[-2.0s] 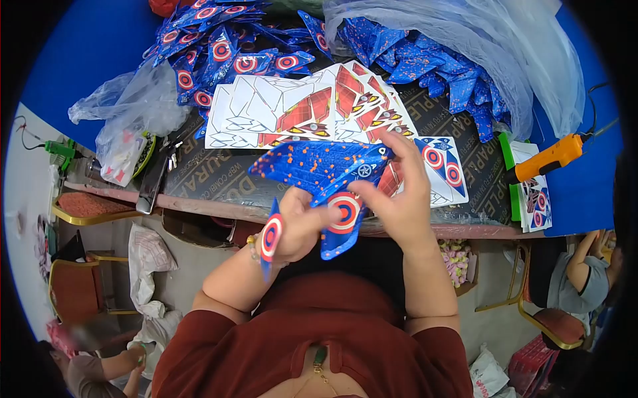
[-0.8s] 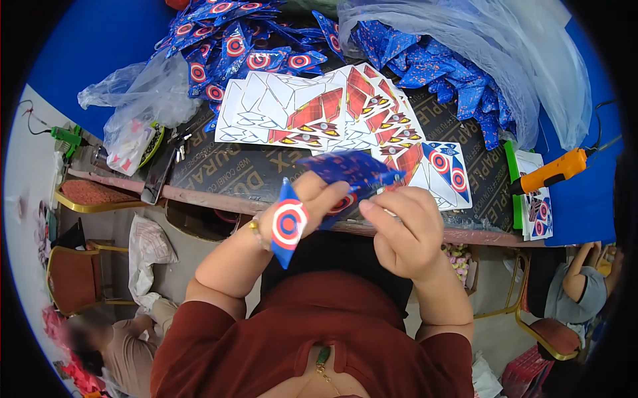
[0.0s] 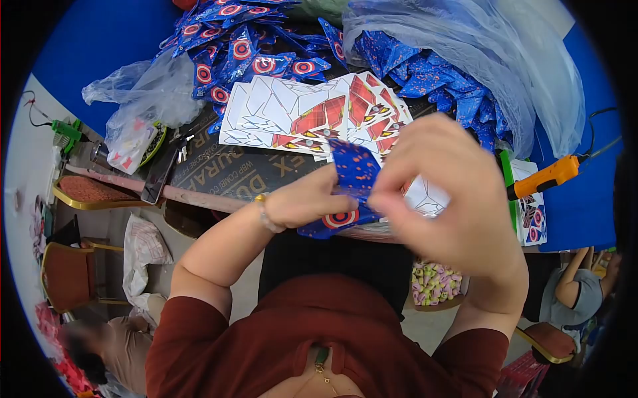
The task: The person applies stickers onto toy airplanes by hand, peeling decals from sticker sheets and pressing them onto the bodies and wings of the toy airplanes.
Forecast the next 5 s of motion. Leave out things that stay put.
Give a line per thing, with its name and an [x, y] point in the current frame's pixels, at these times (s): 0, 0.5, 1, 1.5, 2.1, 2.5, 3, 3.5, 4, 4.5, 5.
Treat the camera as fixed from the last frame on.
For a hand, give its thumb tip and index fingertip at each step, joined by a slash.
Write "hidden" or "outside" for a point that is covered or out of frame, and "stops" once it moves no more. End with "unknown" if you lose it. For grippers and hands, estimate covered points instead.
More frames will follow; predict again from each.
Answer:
blue speckled toy airplane: [349, 194] [346, 204] [345, 203] [347, 204] [354, 212] [356, 215] [285, 30] hidden hidden hidden hidden
red and blue sticker sheet: [426, 194] [426, 194] [426, 194] [426, 194] [426, 194] [426, 194] [426, 194] [446, 189] [475, 196] [432, 225] [408, 211]
bullseye wing sticker: [319, 200] [341, 179] [342, 181] [343, 181] [352, 192] [359, 196] [260, 24] hidden hidden hidden hidden
bullseye wing sticker: [455, 187] [455, 187] [455, 187] [455, 187] [455, 187] [455, 187] [455, 187] [455, 187] [451, 183] [431, 188] hidden
left hand: [357, 207]/[380, 178] [347, 221]/[367, 183] [347, 220]/[367, 181] [351, 194]/[366, 183] [336, 174]/[349, 166] [342, 176]/[360, 171] [229, 35]/[236, 28] [352, 157]/[358, 136] [338, 146]/[367, 160] [379, 232]/[388, 224] [364, 225]/[378, 216]
right hand: [386, 202]/[395, 189] [360, 186]/[368, 184] [360, 188]/[369, 186] [363, 189]/[371, 187] [363, 198]/[375, 197] [353, 216]/[360, 195] [437, 184]/[431, 172] [415, 220]/[423, 190] [437, 228]/[436, 221] [393, 234]/[403, 206] [379, 217]/[383, 200]

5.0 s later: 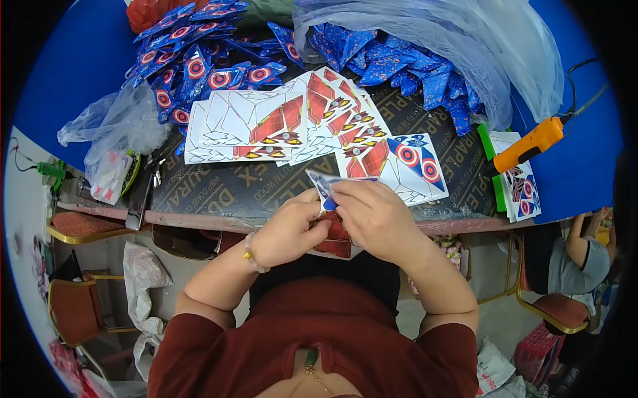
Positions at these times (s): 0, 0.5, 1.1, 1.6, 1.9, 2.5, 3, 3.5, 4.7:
red and blue sticker sheet: [339, 211] [332, 205] [330, 177] [322, 215] [317, 213] [344, 183] [327, 191] [311, 178] [333, 201]
bullseye wing sticker: hidden hidden [287, 232] [293, 242] [291, 242] [281, 230] [272, 220] [287, 249] [298, 244]
bullseye wing sticker: hidden hidden [353, 149] [327, 175] [310, 188] [261, 225] [242, 225] [253, 250] [263, 243]
small blue star sticker: [329, 191] [323, 182] [323, 144] [307, 183] [307, 185] [325, 170] [308, 170] [314, 196] [278, 201]
small blue eye sticker: hidden hidden [315, 133] [295, 178] [297, 179] [295, 172] [294, 166] hidden [312, 194]
small blue eye sticker: hidden hidden hidden [296, 197] [296, 198] hidden hidden hidden [333, 221]
left hand: [326, 225]/[339, 214] [326, 221]/[331, 208] [325, 199]/[333, 172] [320, 203]/[320, 188] [319, 204]/[321, 182] [295, 181]/[307, 166] [293, 170]/[313, 165] [313, 207]/[321, 196] [322, 204]/[329, 184]
right hand: [338, 216]/[339, 197] [337, 205]/[337, 194] [303, 276]/[294, 241] [323, 185]/[322, 164] [340, 167]/[339, 166] [278, 272]/[268, 236] [322, 200]/[325, 182] [328, 200]/[326, 189] [315, 199]/[304, 180]

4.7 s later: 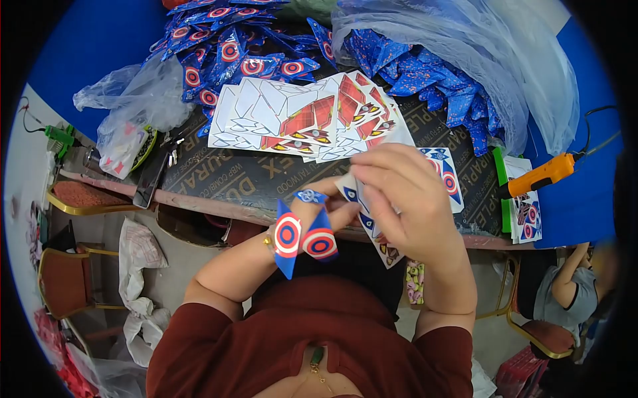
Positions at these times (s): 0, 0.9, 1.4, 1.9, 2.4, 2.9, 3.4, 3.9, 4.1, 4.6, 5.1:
red and blue sticker sheet: [374, 204] [363, 174] [364, 164] [349, 162] [331, 130] [278, 104] stops
blue speckled toy airplane: hidden hidden hidden hidden hidden hidden [424, 74] [424, 74] [424, 74] [397, 132] [386, 212]
bullseye wing sticker: [320, 242] [309, 244] [314, 244] [312, 244] [279, 194] [289, 227] [324, 217] [340, 208] [341, 215] [301, 186] [336, 245]
bullseye wing sticker: [287, 237] [276, 243] [281, 241] [279, 241] [251, 197] [261, 217] [293, 210] [311, 203] [314, 211] [274, 190] [306, 241]
small blue star sticker: [310, 197] [286, 202] [295, 199] [292, 201] [256, 156] [290, 182] [317, 170] [331, 164] [337, 173] [283, 146] [333, 207]
small blue eye sticker: [351, 194] [349, 198] [335, 216] [328, 209] [287, 154] [314, 192] [352, 189] [364, 181] [367, 191] [312, 151] [361, 223]
small blue eye sticker: [368, 223] hidden hidden hidden hidden hidden [369, 188] hidden hidden hidden [426, 193]
left hand: [354, 206]/[362, 186] [342, 207]/[346, 199] [344, 202]/[345, 197] [334, 190]/[345, 174] [293, 145]/[296, 128] [324, 179]/[335, 186] [364, 184]/[363, 187] [377, 177]/[369, 147] [377, 183]/[376, 161] [329, 140]/[323, 114] [369, 214]/[386, 172]
right hand: [360, 200]/[355, 180] [357, 207]/[360, 194] [351, 229]/[351, 216] [368, 202]/[373, 193] [421, 172]/[419, 167] [378, 197]/[381, 191] [385, 193]/[386, 183] [408, 128]/[413, 124] [417, 95]/[410, 73] [420, 151]/[427, 131] [428, 210]/[430, 196]

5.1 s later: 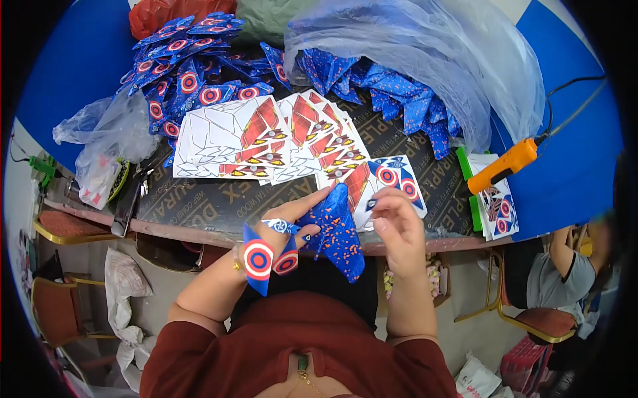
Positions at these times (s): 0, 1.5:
blue speckled toy airplane: [332, 227] [332, 253]
bullseye wing sticker: [286, 262] [283, 291]
bullseye wing sticker: [257, 260] [252, 291]
small blue star sticker: [280, 226] [269, 261]
small blue eye sticker: [308, 239] [306, 268]
small blue eye sticker: [371, 204] [342, 235]
left hand: [317, 229]/[328, 188] [313, 254]/[325, 216]
right hand: [375, 220]/[375, 207] [341, 245]/[343, 230]

